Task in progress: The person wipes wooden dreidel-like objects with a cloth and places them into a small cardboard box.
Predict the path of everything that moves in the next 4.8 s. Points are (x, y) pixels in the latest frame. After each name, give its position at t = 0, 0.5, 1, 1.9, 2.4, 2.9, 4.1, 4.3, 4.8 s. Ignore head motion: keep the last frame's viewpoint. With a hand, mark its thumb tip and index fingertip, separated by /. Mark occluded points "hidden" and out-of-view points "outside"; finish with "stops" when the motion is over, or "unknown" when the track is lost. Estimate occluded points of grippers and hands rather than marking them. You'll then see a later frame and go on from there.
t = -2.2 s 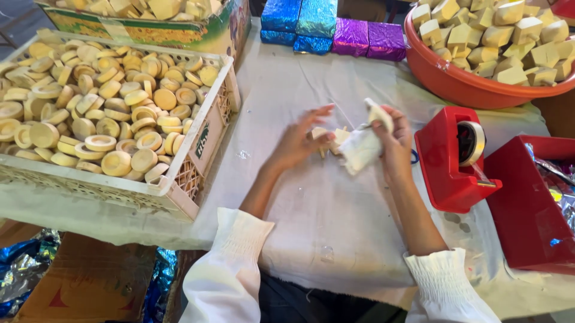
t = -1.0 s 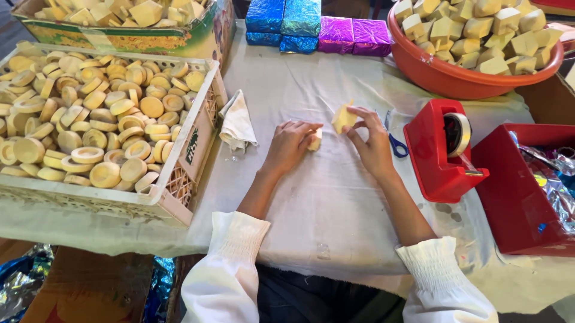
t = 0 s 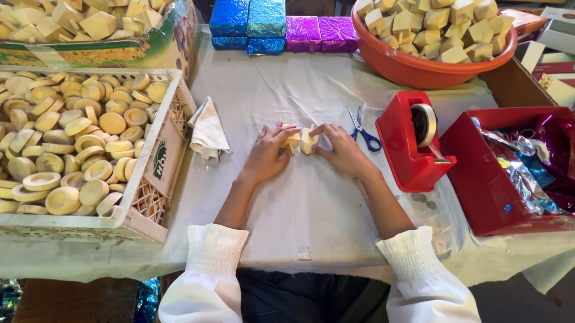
wooden dreidel: (292, 140) (287, 154) (279, 138) stops
small white cardboard box: hidden hidden outside outside outside (548, 20) (241, 99) (268, 112) (310, 170)
left hand: (286, 151)/(299, 131) (293, 154)/(295, 145) (294, 153)/(295, 147) (291, 152)/(293, 147) (296, 153)/(297, 149) (281, 140)/(283, 127) (211, 121)/(203, 115) (235, 119)/(226, 108) (252, 125)/(245, 124)
right hand: (312, 151)/(312, 134) (427, 132)/(433, 124) outside outside outside outside/(546, 10) (284, 167)/(284, 150) (301, 153)/(300, 132) (353, 116)/(345, 118)

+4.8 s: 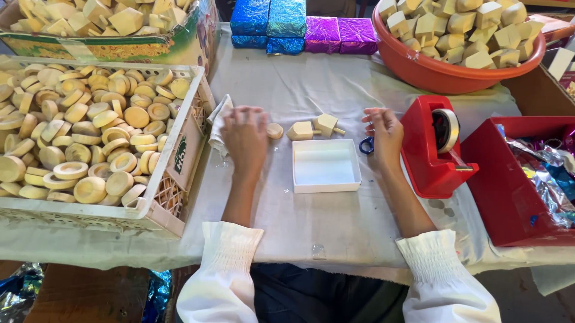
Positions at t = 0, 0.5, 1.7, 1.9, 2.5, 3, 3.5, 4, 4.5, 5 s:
white cloth: (219, 124) (253, 102) (334, 138) (330, 136) (324, 140) (329, 145) (325, 139) (332, 160) (321, 161) (306, 161)
small white cardboard box: (325, 165) (332, 155) (331, 167) (331, 167) (331, 167) (331, 167) (331, 167) (331, 161) stops
left hand: (269, 117)/(261, 116) (248, 115)/(243, 103) (329, 138)/(325, 120) (322, 138)/(314, 122) (315, 132)/(292, 99) (328, 153)/(318, 135) (324, 142)/(311, 110) (316, 147)/(294, 107) (304, 140)/(299, 134) (301, 137)/(302, 133)
right hand: (373, 112)/(364, 114) (348, 130)/(351, 122) (340, 131)/(340, 115) (336, 139)/(343, 108) (346, 124)/(342, 123) (343, 132)/(337, 128) (342, 131)/(352, 123) (340, 150)/(357, 135) (325, 165)/(344, 159) (310, 162)/(300, 149)

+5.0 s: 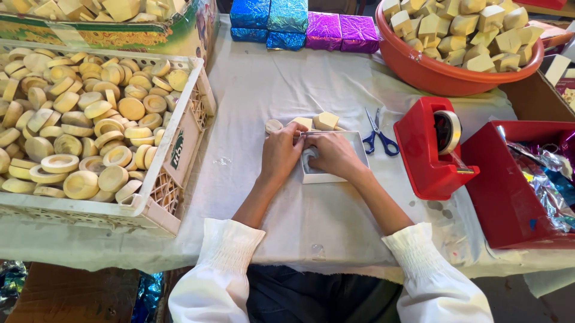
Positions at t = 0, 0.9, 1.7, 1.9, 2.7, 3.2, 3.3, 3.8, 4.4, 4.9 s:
white cloth: (310, 160) (320, 159) (328, 153) (329, 151) (332, 142) (307, 152) (307, 152) (314, 159) (312, 162) (310, 151)
left hand: (305, 135)/(306, 130) (301, 131)/(300, 125) (300, 136)/(299, 127) (300, 136)/(298, 127) (298, 134)/(293, 125) stops
right hand: (313, 161)/(304, 147) (329, 169)/(313, 163) (336, 153)/(333, 152) (339, 153)/(343, 158) (327, 140)/(327, 130) (307, 153)/(303, 141) (306, 155)/(300, 142) (318, 166)/(309, 166) (318, 166)/(302, 163) (322, 150)/(307, 144)

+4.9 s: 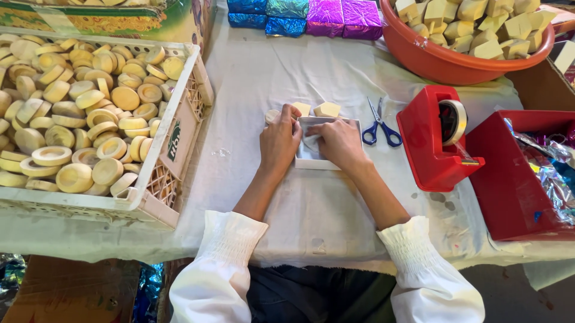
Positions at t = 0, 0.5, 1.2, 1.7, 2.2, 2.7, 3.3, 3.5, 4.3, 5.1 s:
white cloth: (311, 142) (308, 146) (304, 152) (325, 138) (309, 149) (322, 153) (310, 150) (308, 148) (333, 138) (323, 139)
right hand: (324, 141)/(308, 135) (333, 139)/(343, 145) (309, 146)/(303, 146) (326, 140)/(332, 130) (318, 151)/(303, 142) (333, 153)/(317, 159) (319, 148)/(301, 151) (319, 144)/(302, 142) (346, 140)/(348, 125) (327, 142)/(324, 132)

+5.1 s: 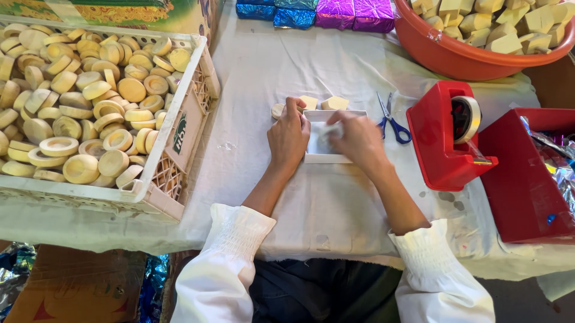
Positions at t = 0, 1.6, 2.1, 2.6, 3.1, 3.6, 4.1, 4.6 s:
white cloth: (331, 134) (398, 92) (395, 92) (393, 92) (389, 90) (376, 81) (370, 88) (396, 85)
wooden dreidel: (308, 103) (308, 103) (308, 103) (308, 103) (308, 103) (330, 82) (350, 111) (331, 115)
left hand: (301, 116)/(297, 105) (390, 256)/(412, 223) unknown
right hand: (334, 137)/(332, 126) (411, 89)/(410, 84) (409, 87)/(407, 83) (406, 88)/(405, 83) (404, 85)/(403, 79) (382, 85)/(381, 73) (366, 87)/(371, 86) (403, 75)/(401, 79)

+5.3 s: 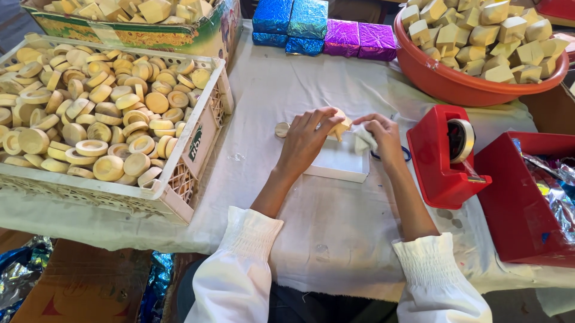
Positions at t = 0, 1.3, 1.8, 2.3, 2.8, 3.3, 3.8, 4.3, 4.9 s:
white cloth: (364, 138) (367, 135) (365, 136) (360, 140) (359, 142) (372, 134) (347, 113) (373, 105) (356, 126)
wooden dreidel: (339, 123) (332, 142) (322, 146) (321, 144) (315, 142) (317, 147) (324, 142) (316, 144) (318, 141)
wooden dreidel: (339, 123) (339, 123) (339, 123) (339, 123) (339, 123) (339, 123) (344, 117) (350, 110) (334, 132)
left hand: (325, 132)/(341, 115) (336, 152)/(335, 116) (329, 160)/(326, 136) (330, 158)/(323, 135) (324, 152)/(316, 133) (331, 136)/(311, 108) (334, 145)/(325, 108) (324, 159)/(315, 116) (343, 151)/(338, 112)
right hand: (370, 125)/(359, 122) (363, 115)/(359, 116) (363, 117)/(361, 118) (353, 125)/(355, 125) (351, 127)/(355, 127) (366, 116)/(371, 115) (337, 122)/(350, 109) (349, 113)/(363, 99) (339, 126)/(347, 124)

